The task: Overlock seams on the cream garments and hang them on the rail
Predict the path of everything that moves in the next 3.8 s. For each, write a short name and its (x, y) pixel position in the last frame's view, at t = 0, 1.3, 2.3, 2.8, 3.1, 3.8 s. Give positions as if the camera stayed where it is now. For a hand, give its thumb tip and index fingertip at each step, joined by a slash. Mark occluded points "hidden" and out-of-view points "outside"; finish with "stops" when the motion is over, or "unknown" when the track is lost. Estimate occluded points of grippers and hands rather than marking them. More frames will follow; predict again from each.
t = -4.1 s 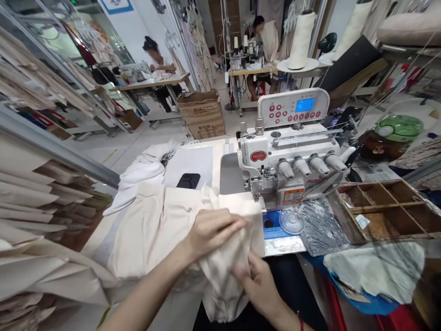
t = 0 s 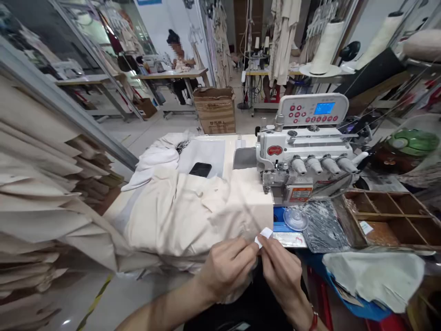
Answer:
small white label: (264, 237) (261, 250) (269, 209) (267, 193) hidden hidden
right hand: (264, 245)/(251, 232) (262, 250)/(260, 256) (275, 214)/(273, 220) (269, 207)/(268, 199) (271, 201)/(269, 194) (264, 240)/(268, 231)

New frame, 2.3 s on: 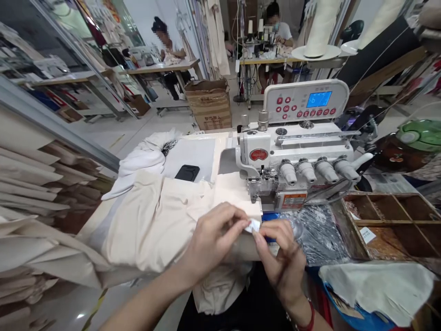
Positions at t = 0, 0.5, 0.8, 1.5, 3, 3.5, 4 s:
cream garment: (176, 225) (179, 222) (182, 221) (188, 227) (194, 230) (203, 224) (208, 209)
small white label: (253, 225) (253, 204) hidden hidden hidden hidden hidden
left hand: (245, 220)/(245, 225) (249, 200)/(242, 194) (242, 188)/(240, 184) (203, 234)/(200, 233) (199, 218)/(192, 237) (225, 163)/(207, 175) (248, 117)/(223, 124)
right hand: (261, 231)/(257, 240) (255, 220)/(254, 211) (259, 213)/(255, 205) (252, 257)/(256, 246) unknown

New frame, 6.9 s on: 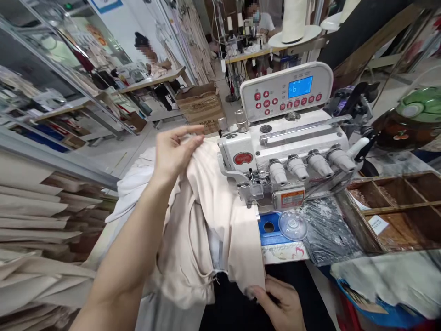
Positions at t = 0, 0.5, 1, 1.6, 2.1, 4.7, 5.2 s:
cream garment: (207, 221) (209, 226) (206, 221) (194, 204) (194, 200) (63, 229) (63, 229)
right hand: (252, 286)/(250, 304) (251, 279)/(248, 289) (254, 229)/(262, 214) (254, 218)/(249, 216) (255, 223)/(247, 214) unknown

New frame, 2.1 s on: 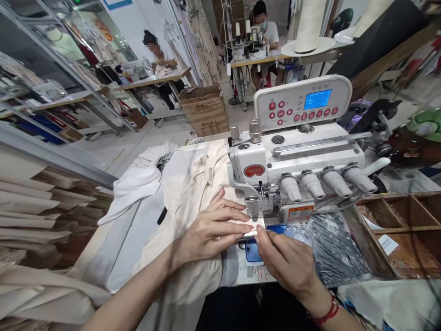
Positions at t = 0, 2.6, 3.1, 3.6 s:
cream garment: (193, 207) (48, 233) stops

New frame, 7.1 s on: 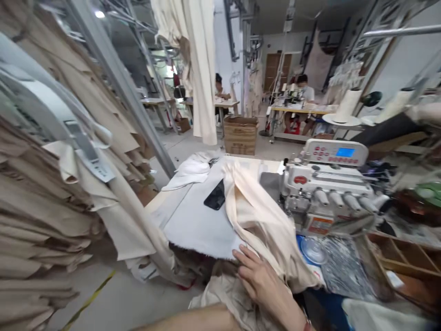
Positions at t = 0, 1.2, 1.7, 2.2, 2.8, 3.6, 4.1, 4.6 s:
cream garment: (258, 234) (252, 189) (262, 239) (241, 273) (251, 250) (268, 259) (276, 261) (278, 248)
right hand: (243, 267)/(239, 277) (264, 248)/(268, 241) unknown

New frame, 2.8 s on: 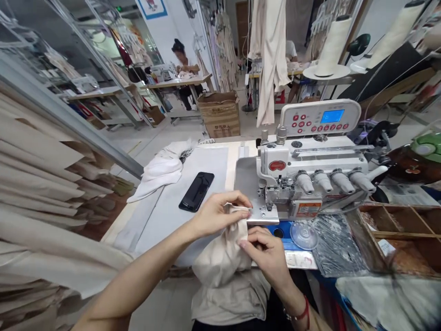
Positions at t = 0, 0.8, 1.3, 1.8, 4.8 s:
cream garment: (224, 267) (246, 271) (258, 269) (259, 253) (249, 213)
left hand: (250, 214)/(248, 208) (257, 229)/(265, 214) (273, 224)/(279, 210) (261, 206)/(263, 201) (247, 150)/(238, 153)
right hand: (239, 243)/(240, 253) (250, 266)/(273, 289) (272, 262)/(284, 293) (272, 249)/(276, 275) (272, 232)/(273, 249)

